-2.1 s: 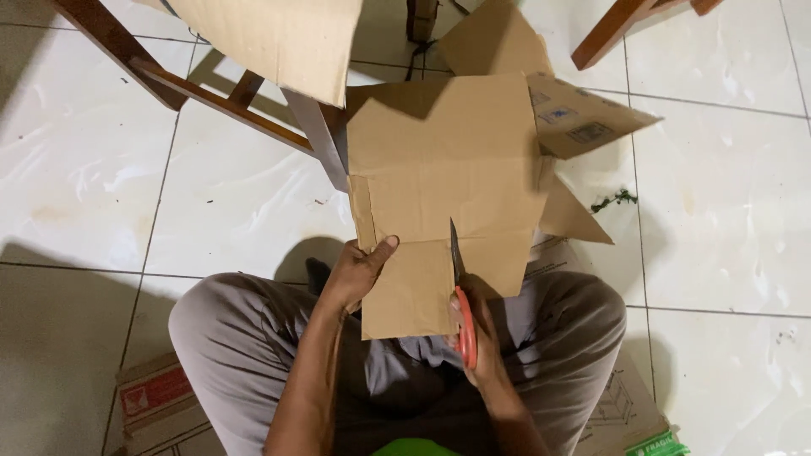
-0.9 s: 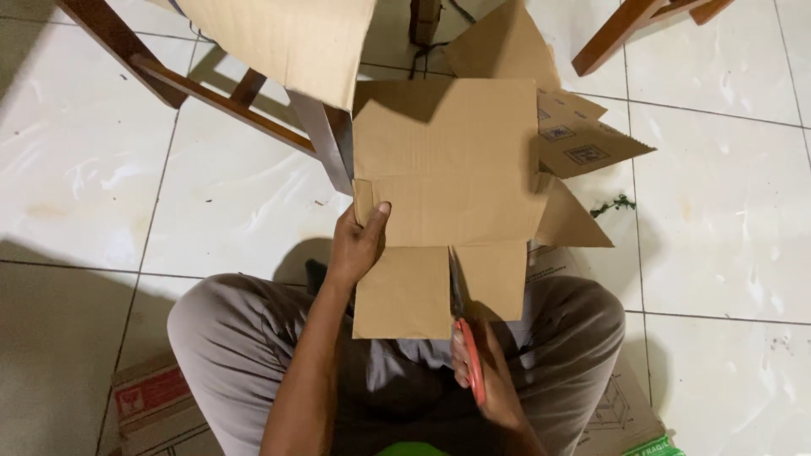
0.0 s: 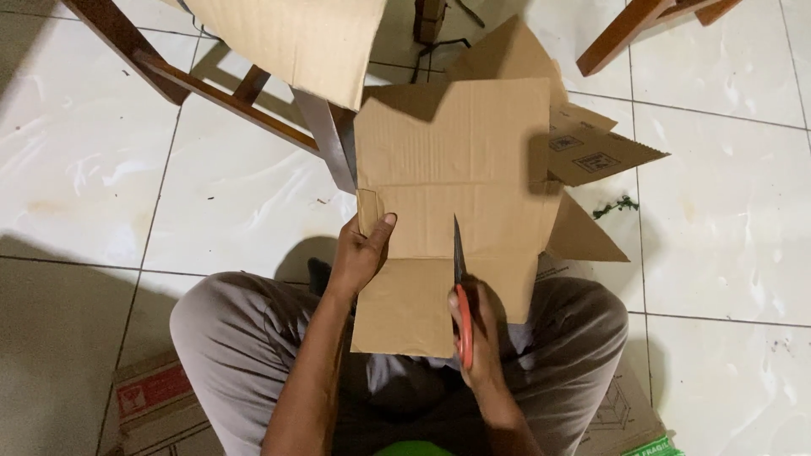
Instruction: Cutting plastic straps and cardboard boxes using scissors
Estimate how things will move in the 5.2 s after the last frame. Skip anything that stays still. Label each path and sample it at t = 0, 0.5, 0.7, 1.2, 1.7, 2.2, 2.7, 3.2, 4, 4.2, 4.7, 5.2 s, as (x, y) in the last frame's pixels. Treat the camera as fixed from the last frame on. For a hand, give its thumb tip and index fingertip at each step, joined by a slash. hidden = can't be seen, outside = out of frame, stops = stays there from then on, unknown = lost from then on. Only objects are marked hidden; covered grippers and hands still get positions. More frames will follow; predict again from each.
orange-handled scissors: (461, 291) (463, 289) (463, 275) (455, 279) (463, 262) (458, 264) (458, 254) (460, 243) (464, 240) (465, 239) (468, 235) (471, 225)
open printed cardboard box: (551, 152) (551, 155) (551, 154) (546, 154) (550, 148) (552, 151) (550, 154) (552, 160) (555, 167) (556, 167) (559, 171) (561, 175)
rectangular cardboard strip: (405, 222) (409, 229) (409, 231) (407, 233) (413, 231) (408, 239) (409, 253) (409, 263) (416, 278) (418, 279) (419, 285) (420, 289)
left hand: (389, 220)/(386, 238) (393, 227)/(390, 242) (394, 228)/(391, 244) (392, 188)/(394, 180) (393, 190)/(395, 194) (390, 195)/(391, 205) (391, 210)/(389, 223) (394, 218)/(393, 230) (402, 233)/(401, 246) (403, 237)/(401, 251) (405, 242)/(403, 255) (404, 243)/(403, 254)
right hand: (450, 300)/(449, 299) (450, 296)/(449, 298) (452, 281)/(451, 286) (445, 291)/(446, 290) (453, 262)/(453, 274) (447, 263)/(449, 275) (446, 251)/(450, 260) (445, 241)/(445, 258) (448, 233)/(454, 261) (449, 228)/(454, 258) (452, 224)/(461, 254) (455, 207)/(463, 239)

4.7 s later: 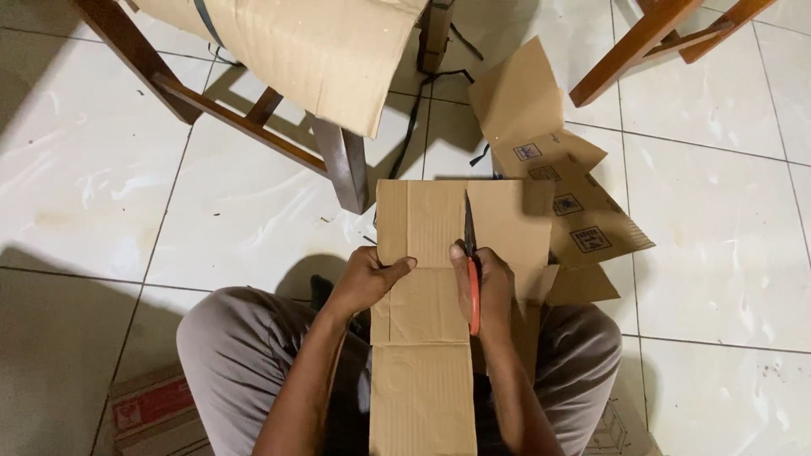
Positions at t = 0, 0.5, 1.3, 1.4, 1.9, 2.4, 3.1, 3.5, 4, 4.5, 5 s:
orange-handled scissors: (473, 260) (475, 249) (519, 252) (522, 228) (510, 217) stops
open printed cardboard box: (564, 200) (565, 204) (575, 182) (585, 184) (585, 199) stops
rectangular cardboard strip: (422, 307) (422, 311) (395, 253) (386, 250) (330, 231) (346, 185) (333, 150) (343, 166) (358, 185) (361, 194) (358, 185)
left hand: (408, 264)/(406, 276) (407, 265)/(405, 275) (377, 239)/(379, 241) (366, 237)/(364, 234) (314, 223)/(312, 229) (333, 189)/(326, 195) (312, 130)/(328, 127) (289, 98)/(313, 90) (364, 143)/(301, 113) (367, 169)/(343, 136) (367, 149)/(344, 125)
right hand: (455, 247)/(464, 277) (459, 230)/(466, 261) (487, 223)/(494, 233) (506, 214)/(515, 218) (503, 229)/(517, 212) (379, 190)/(381, 183) (346, 170)/(382, 130) (328, 161)/(340, 166) (352, 185)/(348, 167) (378, 150)/(384, 117) (357, 106)/(355, 92)

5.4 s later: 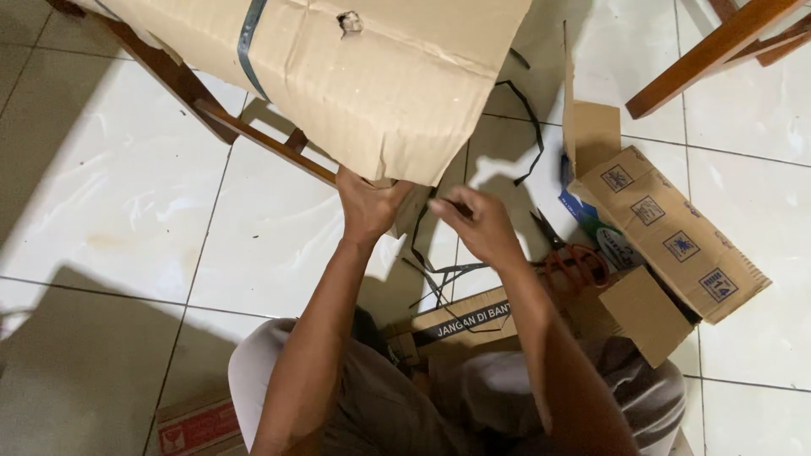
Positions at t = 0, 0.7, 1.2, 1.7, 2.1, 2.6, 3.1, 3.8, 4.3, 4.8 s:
rectangular cardboard strip: (405, 213) (394, 216) (371, 205) (367, 207) (371, 203) (338, 210) (355, 230) stops
short black plastic strap: (438, 295) (470, 168) (430, 172) (385, 177) (347, 181) (327, 179) (343, 195) (366, 201) (362, 196) (365, 187)
left hand: (407, 183)/(387, 150) (412, 183)/(389, 154) (425, 176)/(395, 159) (357, 154)/(360, 134) (325, 154)/(345, 165) (339, 182)/(357, 190) (354, 187)/(376, 192) (386, 189)/(399, 203) (397, 196)/(399, 207) (400, 206)/(392, 200)
right hand: (436, 216)/(441, 215) (466, 175)/(470, 172) (400, 187)/(428, 131) (391, 167)/(403, 123) (371, 179)/(423, 136) (367, 161)/(395, 184) (437, 200)/(442, 186) (393, 229)/(380, 220) (394, 182)/(404, 187) (388, 181)/(389, 179)

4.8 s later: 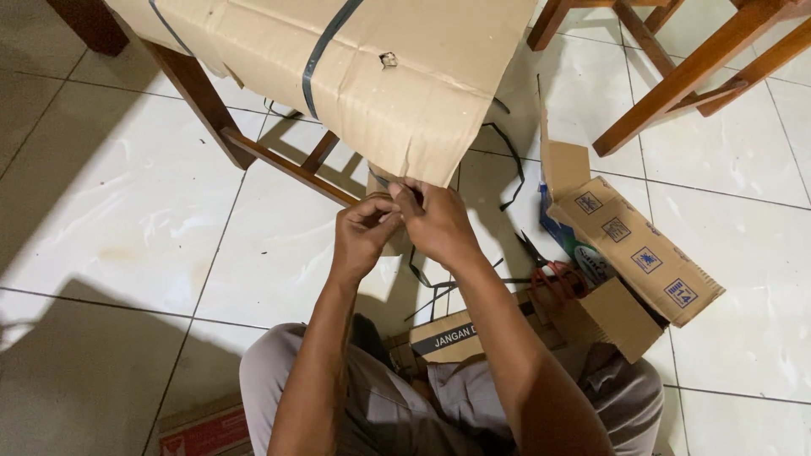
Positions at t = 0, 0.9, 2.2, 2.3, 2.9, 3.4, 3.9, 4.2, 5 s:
short black plastic strap: (390, 190) (392, 190) (394, 182) (397, 184) (393, 187) (405, 181) (413, 196) (404, 197) (399, 196)
left hand: (408, 216)/(402, 210) (388, 195)/(393, 200) (397, 196)/(399, 182) (402, 197)/(403, 184) (372, 188)/(381, 203) (402, 214)/(413, 240) (389, 170)/(381, 206) (359, 161)/(371, 190) (378, 200)/(394, 203)
right hand: (400, 193)/(399, 193) (405, 194)/(400, 187) (408, 193)/(399, 188) (412, 193)/(402, 188) (435, 191)/(439, 191) (427, 198)/(427, 191) (435, 200)/(433, 214) (437, 198)/(429, 204) (416, 206)/(399, 201)

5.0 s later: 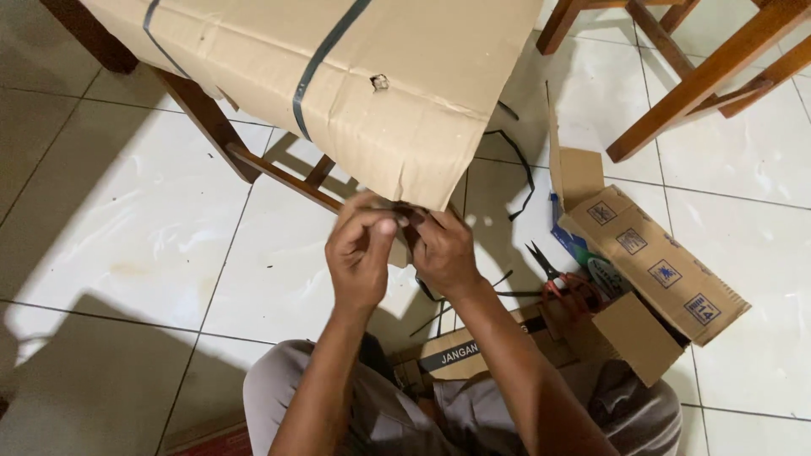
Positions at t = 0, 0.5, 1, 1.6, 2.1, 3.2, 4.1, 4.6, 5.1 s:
short black plastic strap: (400, 210) (405, 215) (413, 212) (415, 211) (416, 213) (415, 207) (415, 208) (417, 210) (411, 207)
left hand: (378, 217)/(394, 219) (397, 211)/(407, 205) (403, 205)/(409, 206) (405, 205)/(408, 203) (408, 205)/(412, 203) (405, 209)/(409, 210) stops
right hand: (418, 219)/(401, 214) (414, 218)/(406, 215) (425, 221)/(410, 204) (422, 219)/(413, 206) (422, 218)/(415, 206) (426, 215)/(421, 208) (427, 209)/(423, 206) (430, 210)/(427, 216) (423, 207)/(412, 204)

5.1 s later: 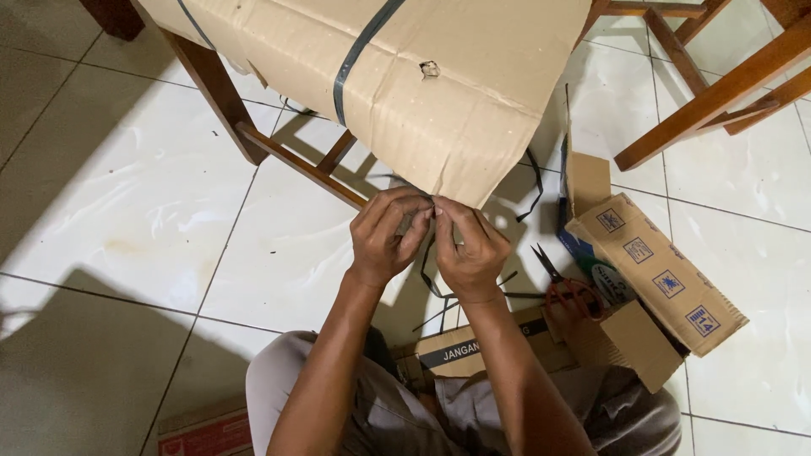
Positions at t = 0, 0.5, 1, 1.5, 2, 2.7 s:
short black plastic strap: (431, 203) (428, 200) (428, 201) (427, 200) (428, 210) (415, 197)
left hand: (425, 206)/(428, 205) (414, 204)/(421, 200) (418, 200)/(418, 204) (396, 191)/(403, 199) (405, 189)/(405, 197) (406, 213)/(398, 207)
right hand: (442, 203)/(433, 200) (432, 220)/(425, 214) (431, 221)/(426, 213) (450, 222)/(439, 207) (444, 231)/(428, 240) (446, 235)/(434, 232)

